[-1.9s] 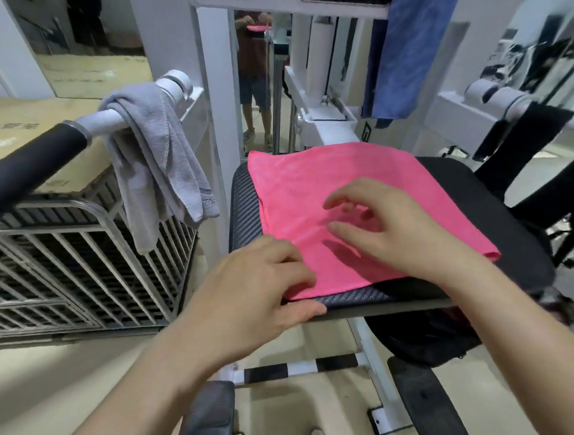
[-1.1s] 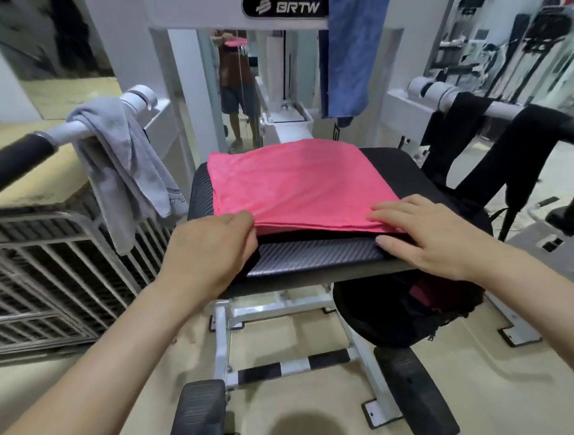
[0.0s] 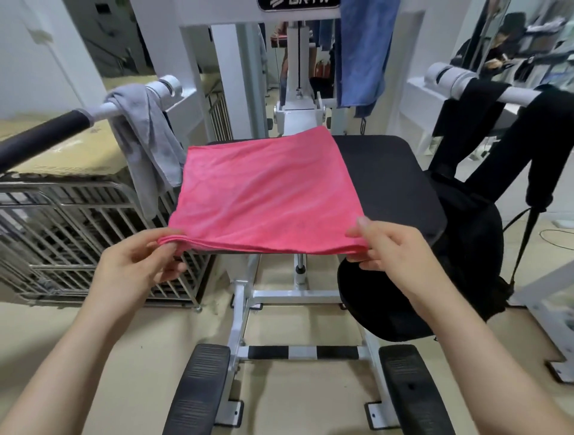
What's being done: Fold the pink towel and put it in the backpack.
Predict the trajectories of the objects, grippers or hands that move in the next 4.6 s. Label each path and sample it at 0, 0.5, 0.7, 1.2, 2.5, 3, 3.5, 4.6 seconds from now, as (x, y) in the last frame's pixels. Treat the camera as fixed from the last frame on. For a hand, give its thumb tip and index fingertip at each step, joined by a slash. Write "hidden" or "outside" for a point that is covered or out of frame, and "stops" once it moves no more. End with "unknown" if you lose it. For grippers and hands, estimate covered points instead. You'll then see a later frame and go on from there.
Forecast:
pink towel: (267, 196) (280, 185) (285, 172) (368, 152) (285, 158) (278, 161) (278, 172) (252, 153)
left hand: (176, 244)/(188, 235) (284, 129)/(286, 117) (289, 117)/(284, 99) (331, 164)/(322, 156) (230, 142)/(216, 139) (230, 183)/(221, 166) (220, 139)/(218, 131) (271, 95)/(268, 101)
right hand: (351, 221)/(344, 240) (274, 140)/(278, 124) (282, 116)/(289, 101) (361, 65)/(363, 57) (342, 128)/(360, 126) (354, 144)/(359, 140) (248, 148)/(249, 142) (249, 122)/(250, 119)

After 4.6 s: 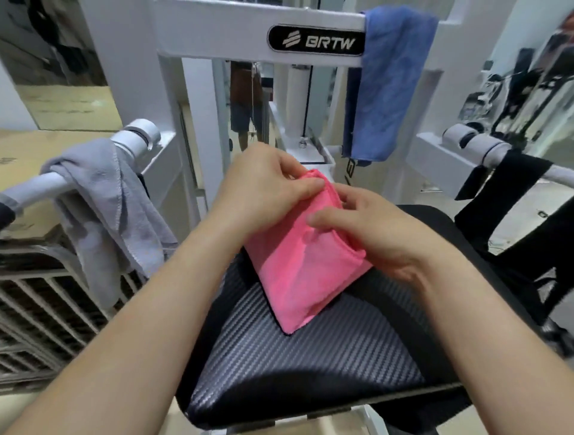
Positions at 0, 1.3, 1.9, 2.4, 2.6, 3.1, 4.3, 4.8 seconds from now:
pink towel: (300, 260) (329, 290) (528, 343) outside outside outside outside outside
black backpack: (511, 296) (511, 296) (511, 296) (511, 296) (511, 296) (448, 320) outside outside
left hand: (324, 179)/(317, 184) (308, 235)/(327, 197) (466, 308)/(416, 254) outside outside (401, 418)/(402, 402) outside outside
right hand: (302, 223)/(294, 209) (333, 225)/(333, 222) (498, 285)/(458, 270) outside outside outside/(516, 411) outside/(522, 425) outside

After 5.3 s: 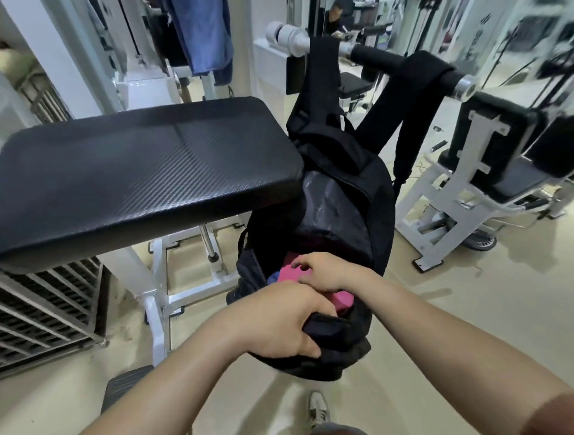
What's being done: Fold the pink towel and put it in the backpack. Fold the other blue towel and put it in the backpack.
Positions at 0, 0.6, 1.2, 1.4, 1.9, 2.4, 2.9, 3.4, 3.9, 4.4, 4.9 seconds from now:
pink towel: (300, 274) (317, 254) stops
blue towel: (202, 36) (202, 36) (202, 36) (202, 36) outside outside hidden outside (36, 206) (123, 181) (148, 149)
black backpack: (318, 242) (332, 232) (308, 255) stops
left hand: (324, 355)/(329, 342) (267, 263)/(282, 257) (180, 77)/(190, 63) (202, 84)/(213, 72) (183, 43)/(187, 20) (60, 60)/(47, 81) outside (29, 241)/(41, 222) (16, 165)/(8, 191) (86, 154)/(83, 173) (59, 110)/(19, 136)
right hand: (299, 279)/(290, 265) (232, 181)/(214, 178) (226, 85)/(217, 19) (234, 78)/(207, 24) (201, 26)/(191, 28) (169, 74)/(166, 76) outside (56, 17)/(55, 29) (241, 49)/(241, 60) (129, 162)/(137, 151) (185, 92)/(222, 96)

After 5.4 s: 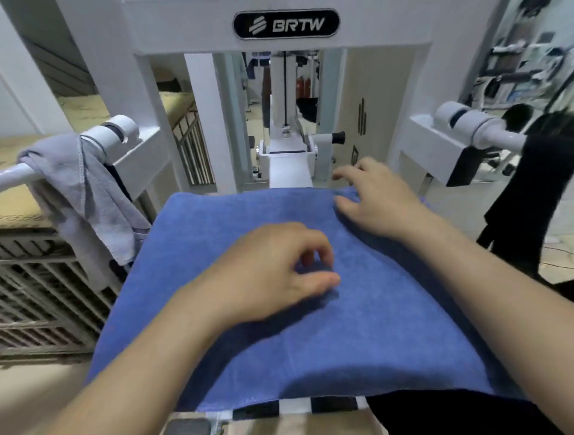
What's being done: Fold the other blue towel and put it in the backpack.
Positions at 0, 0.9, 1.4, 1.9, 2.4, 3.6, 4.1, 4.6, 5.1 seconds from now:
blue towel: (309, 309) (297, 286) (292, 274) (296, 299) (316, 302) (262, 292) (302, 293) (286, 297) (277, 295)
left hand: (337, 280)/(332, 260) (474, 350)/(482, 324) (452, 338)/(455, 312) (157, 307)/(167, 329) (272, 222)/(296, 195) (181, 231)/(176, 224) (284, 299)/(296, 295) (337, 189)/(351, 188) (348, 180)/(354, 179)
right hand: (339, 194)/(336, 174) (417, 202)/(408, 201) (423, 190)/(409, 169) (204, 257)/(197, 232) (270, 152)/(269, 161) (262, 175)/(259, 183) (293, 164)/(295, 175) (376, 179)/(372, 195) (361, 176)/(362, 158)

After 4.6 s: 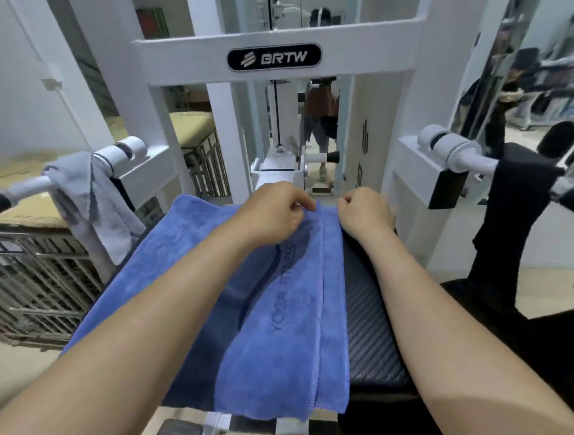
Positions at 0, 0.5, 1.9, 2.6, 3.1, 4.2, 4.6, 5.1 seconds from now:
blue towel: (251, 305) (240, 301) (242, 287) outside (97, 273) (219, 258) (195, 264) (213, 260)
left hand: (296, 206)/(314, 206) (310, 199)/(317, 197) (173, 212)/(154, 213) outside outside (120, 263)/(122, 259) (105, 270)/(114, 252) (145, 225)/(150, 208)
right hand: (347, 198)/(344, 214) (326, 195)/(329, 178) (333, 141)/(324, 144) outside (233, 13)/(246, 49) (108, 261)/(109, 247) (6, 339)/(83, 265) (94, 282)/(103, 299)

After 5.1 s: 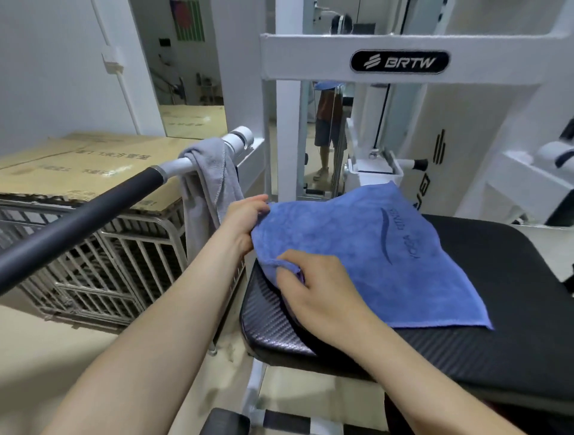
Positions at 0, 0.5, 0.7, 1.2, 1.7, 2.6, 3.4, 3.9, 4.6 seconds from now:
blue towel: (368, 256) (333, 278) (299, 303) (337, 287) (348, 292) (354, 292) (367, 254) (360, 273) (330, 284)
left hand: (268, 214)/(273, 198) (217, 246)/(225, 228) (173, 248)/(181, 229) (284, 181)/(281, 187) (312, 192)/(302, 197) (305, 227)/(288, 217) (305, 249)/(312, 237) (303, 289)/(311, 268) (322, 362)/(344, 323)
right hand: (282, 267)/(295, 284) (332, 334)/(339, 349) (289, 405)/(282, 413) (436, 315)/(423, 325) (440, 305)/(439, 287) (432, 319)/(441, 315) (382, 234)/(385, 204) (402, 232)/(398, 187) (338, 289)/(314, 241)

